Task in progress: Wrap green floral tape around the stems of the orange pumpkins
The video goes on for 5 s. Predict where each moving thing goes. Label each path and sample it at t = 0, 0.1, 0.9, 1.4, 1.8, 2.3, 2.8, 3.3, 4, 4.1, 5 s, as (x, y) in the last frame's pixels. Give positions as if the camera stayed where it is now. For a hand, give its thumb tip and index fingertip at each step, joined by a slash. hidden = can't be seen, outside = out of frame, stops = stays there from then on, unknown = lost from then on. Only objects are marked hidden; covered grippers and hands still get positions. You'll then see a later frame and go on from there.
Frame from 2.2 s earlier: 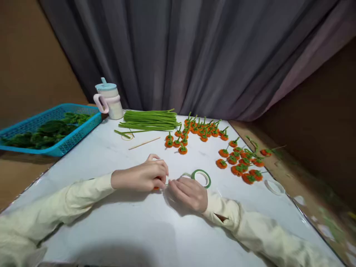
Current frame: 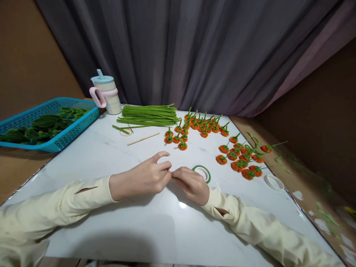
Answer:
left hand: (169, 170)/(162, 178) (167, 172)/(161, 180) (168, 177)/(159, 185) (162, 181)/(155, 189) (170, 178)/(160, 183) (160, 173)/(159, 182) (167, 172)/(161, 179) (166, 175)/(161, 182) (165, 168)/(161, 175) (164, 168)/(161, 175) (164, 167)/(163, 174)

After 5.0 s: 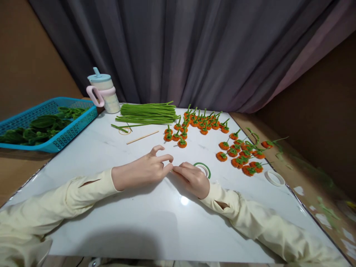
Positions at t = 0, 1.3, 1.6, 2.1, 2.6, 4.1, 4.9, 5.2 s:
left hand: (165, 164)/(164, 171) (165, 166)/(163, 173) (166, 173)/(162, 176) (164, 168)/(159, 175) (159, 176)/(157, 182) (163, 168)/(160, 177) (168, 176)/(166, 181) (162, 175)/(164, 179)
right hand: (177, 172)/(171, 170) (175, 173)/(171, 173) (175, 175)/(170, 175) (173, 174)/(171, 176) (175, 179)/(169, 180) (174, 175)/(170, 177) (170, 177)/(170, 177) (170, 176)/(172, 176)

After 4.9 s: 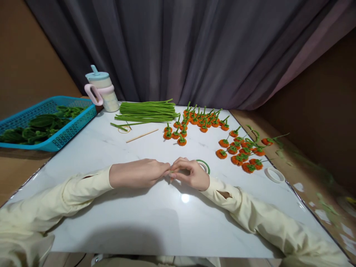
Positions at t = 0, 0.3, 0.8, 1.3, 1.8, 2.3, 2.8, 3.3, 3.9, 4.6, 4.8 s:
orange pumpkin with green stem: hidden hidden hidden hidden hidden hidden hidden hidden (152, 182) (150, 172) (151, 173)
left hand: (167, 173)/(165, 179) (162, 172)/(164, 177) (154, 170)/(163, 174) (155, 174)/(164, 175) (163, 187)/(164, 191) (170, 168)/(169, 175) (167, 168)/(169, 168) (167, 174)/(168, 174) (175, 172)/(175, 171) (171, 171)/(172, 171) (171, 170)/(171, 169)
right hand: (170, 174)/(169, 175) (169, 173)/(171, 174) (171, 171)/(174, 175) (171, 173)/(172, 177) (176, 168)/(173, 172) (173, 170)/(167, 154) (173, 174)/(174, 160) (173, 172)/(171, 174) (180, 169)/(177, 173) (170, 172)/(170, 164) (176, 173)/(170, 167)

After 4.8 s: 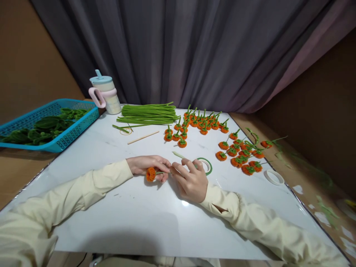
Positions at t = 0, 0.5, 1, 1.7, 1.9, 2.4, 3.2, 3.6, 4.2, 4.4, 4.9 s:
orange pumpkin with green stem: (151, 174) (153, 173) (152, 172) (155, 176) (169, 169) (218, 162) (221, 146) (218, 148) stops
left hand: (171, 172)/(171, 171) (171, 172)/(176, 170) (168, 172)/(177, 169) (170, 170)/(180, 169) (187, 164)/(188, 165) (248, 149)/(240, 150) (245, 142)/(230, 138) (238, 147)/(229, 146) (207, 148)/(207, 143) (204, 146)/(203, 144) (172, 159)/(158, 168)
right hand: (175, 174)/(170, 168) (175, 174)/(176, 175) (175, 168)/(173, 166) (216, 184)/(210, 177) (258, 213)/(250, 208) (253, 203)/(242, 210) (254, 204)/(244, 205) (254, 205)/(244, 206) (252, 204)/(241, 204) (261, 206)/(254, 189) (239, 204)/(227, 189)

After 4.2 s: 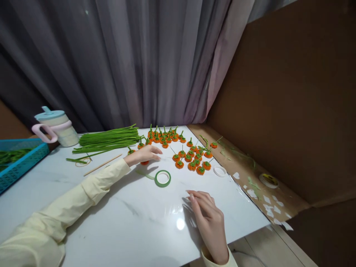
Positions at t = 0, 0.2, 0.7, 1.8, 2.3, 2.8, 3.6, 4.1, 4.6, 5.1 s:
green floral tape roll: (162, 178) (162, 178) (162, 178) (157, 189) (141, 185) stops
orange pumpkin with green stem: (130, 158) (130, 158) (130, 158) (130, 158) (130, 158) (130, 158) (126, 167) (116, 185) stops
left hand: (161, 159)/(163, 155) (156, 158)/(157, 157) (126, 178)/(115, 191) (128, 190)/(127, 195) (115, 188)/(120, 186) (115, 187)/(122, 179) (127, 169)/(125, 167) (120, 188)/(118, 182) (118, 192)/(122, 183) (115, 192)/(118, 180)
right hand: (192, 199)/(186, 201) (199, 197)/(194, 185) (183, 202)/(174, 192) (155, 195)/(152, 188) (115, 193)/(122, 190) (118, 186)/(124, 188) (120, 181)/(125, 182) stops

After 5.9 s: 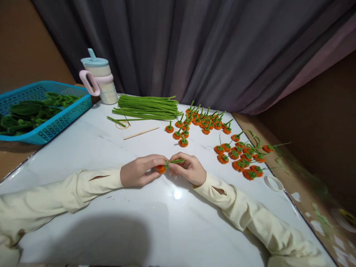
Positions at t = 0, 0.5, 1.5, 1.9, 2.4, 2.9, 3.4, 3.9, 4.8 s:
left hand: (159, 172)/(168, 166) (160, 174)/(165, 164) (162, 175)/(169, 169) (161, 173)/(168, 170) (166, 167)/(163, 166) (163, 167)/(162, 157) (160, 172)/(168, 165) (161, 171)/(170, 166) (164, 169)/(166, 167)
right hand: (169, 165)/(170, 164) (169, 166)/(170, 163) (168, 167)/(170, 164) (169, 168)/(170, 163) (169, 168)/(170, 164) (173, 163)/(173, 156) (170, 166)/(172, 162) stops

